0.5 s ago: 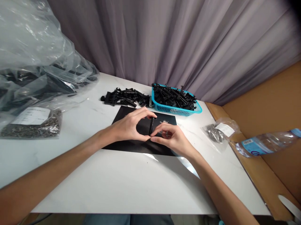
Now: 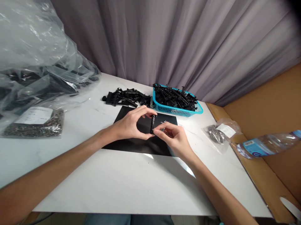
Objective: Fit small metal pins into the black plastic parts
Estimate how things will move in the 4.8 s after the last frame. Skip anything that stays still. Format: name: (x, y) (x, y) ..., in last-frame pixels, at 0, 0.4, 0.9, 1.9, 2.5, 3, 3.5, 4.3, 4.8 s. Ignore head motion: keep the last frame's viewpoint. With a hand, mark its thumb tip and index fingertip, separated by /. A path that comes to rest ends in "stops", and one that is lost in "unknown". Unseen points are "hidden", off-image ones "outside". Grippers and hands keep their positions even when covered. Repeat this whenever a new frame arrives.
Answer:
black plastic part: (152, 124) (152, 125) (154, 127) (152, 125) (150, 125) (151, 126) (150, 126) (159, 116) (189, 95)
thin metal tool: hidden hidden hidden (165, 133) (160, 130) (160, 130) (159, 131) hidden hidden
left hand: (152, 133)/(157, 116) (151, 134)/(157, 118) (150, 135)/(158, 119) (153, 135)/(154, 118) (153, 134)/(153, 117) (153, 136)/(152, 119) (152, 135)/(153, 120) (151, 126)/(149, 109) (123, 105)/(130, 102)
right hand: (154, 131)/(155, 134) (154, 134)/(154, 136) (155, 136)/(155, 139) (168, 122)/(169, 129) (168, 122)/(166, 126) (167, 124)/(164, 127) (165, 126)/(162, 129) (159, 120)/(158, 121) (189, 93)/(189, 94)

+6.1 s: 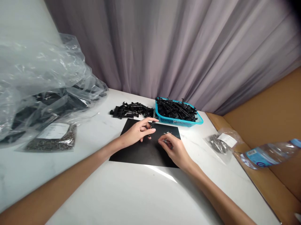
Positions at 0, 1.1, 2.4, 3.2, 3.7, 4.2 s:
black plastic part: (152, 126) (157, 133) (156, 131) (157, 134) (160, 137) (160, 136)
left hand: (156, 130)/(158, 122) (160, 142)/(158, 138) (159, 140)/(161, 124) (159, 144)/(161, 127) (161, 146)/(166, 129) (160, 146)/(165, 129)
right hand: (161, 141)/(160, 143) (165, 138)/(164, 140) (167, 145)/(163, 145) (168, 140)/(165, 142) (166, 141)/(165, 142) (164, 144)/(162, 147)

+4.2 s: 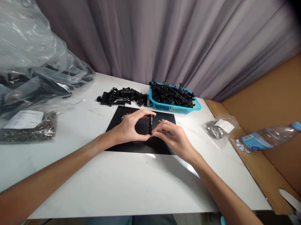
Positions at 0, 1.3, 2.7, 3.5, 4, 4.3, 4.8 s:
black plastic part: (151, 124) (152, 128) (148, 121) (148, 123) (151, 128) (151, 129) (153, 131)
left hand: (151, 135)/(157, 116) (152, 139)/(156, 120) (151, 132)/(151, 115) (151, 133)/(151, 116) (153, 140)/(154, 121) (154, 141)/(155, 122) (155, 144)/(157, 123)
right hand: (154, 132)/(153, 135) (165, 122)/(159, 129) (182, 111)/(171, 120) (164, 125)/(160, 126) (158, 129)/(158, 128) (158, 129)/(157, 127) (160, 126)/(159, 123)

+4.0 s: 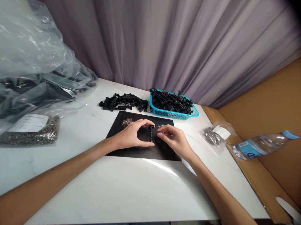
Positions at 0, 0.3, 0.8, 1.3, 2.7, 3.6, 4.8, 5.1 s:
black plastic part: (151, 134) (152, 135) (154, 136) (156, 137) (157, 139) (155, 137) (155, 140) (154, 141)
thin metal tool: hidden hidden hidden hidden (164, 139) hidden (160, 132) (159, 133)
left hand: (153, 145)/(155, 127) (154, 147)/(155, 127) (156, 149)/(158, 129) (157, 150)/(159, 129) (159, 151)/(159, 129) (157, 149)/(158, 129) (157, 152)/(158, 133) (155, 154)/(157, 134)
right hand: (159, 134)/(158, 133) (159, 134)/(157, 133) (161, 132)/(160, 128) (164, 129)/(162, 129) (162, 131)/(158, 129) (170, 129)/(160, 127) (163, 131)/(161, 132) (162, 132)/(160, 134)

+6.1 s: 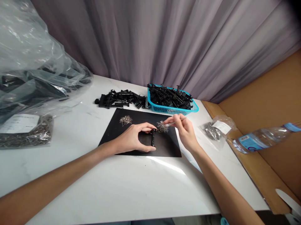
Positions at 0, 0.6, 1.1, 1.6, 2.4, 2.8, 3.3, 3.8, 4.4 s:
black plastic part: (153, 138) (156, 118) (165, 87) hidden hidden hidden hidden hidden hidden
black plastic part: hidden hidden hidden hidden (124, 108) (123, 107) (131, 114) (142, 120) (144, 124)
left hand: (154, 151)/(156, 130) (144, 127)/(144, 106) (117, 107)/(120, 104) (117, 107)/(121, 106) (123, 104)/(126, 102) (124, 98)/(122, 94) (137, 108)/(138, 108) (142, 112)/(145, 114) (148, 124)/(147, 125)
right hand: (175, 115)/(171, 124) (157, 123)/(155, 125) (167, 87)/(165, 89) (170, 99)/(164, 102) (124, 135)/(121, 128) (129, 132)/(127, 129) (140, 131)/(137, 133) (155, 130)/(152, 132) (156, 131)/(151, 132)

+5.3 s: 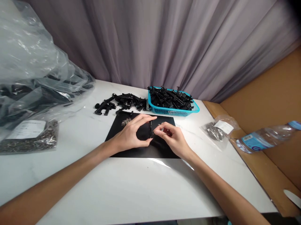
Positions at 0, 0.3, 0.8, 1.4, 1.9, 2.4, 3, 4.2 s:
black plastic part: (150, 129) (150, 129) (151, 131) (150, 134) (150, 132) (150, 130) (150, 129) (145, 122)
left hand: (150, 137)/(158, 119) (150, 137)/(157, 119) (150, 140)/(159, 122) (149, 139)/(157, 125) (150, 141)/(156, 123) (153, 140)/(154, 122) (152, 139)/(153, 122) (151, 128)/(147, 116)
right hand: (156, 130)/(156, 134) (153, 134)/(154, 137) (155, 139)/(153, 142) (152, 141)/(154, 142) (158, 132)/(155, 138) (164, 128)/(162, 132) (163, 127)/(160, 133) (167, 129)/(161, 128)

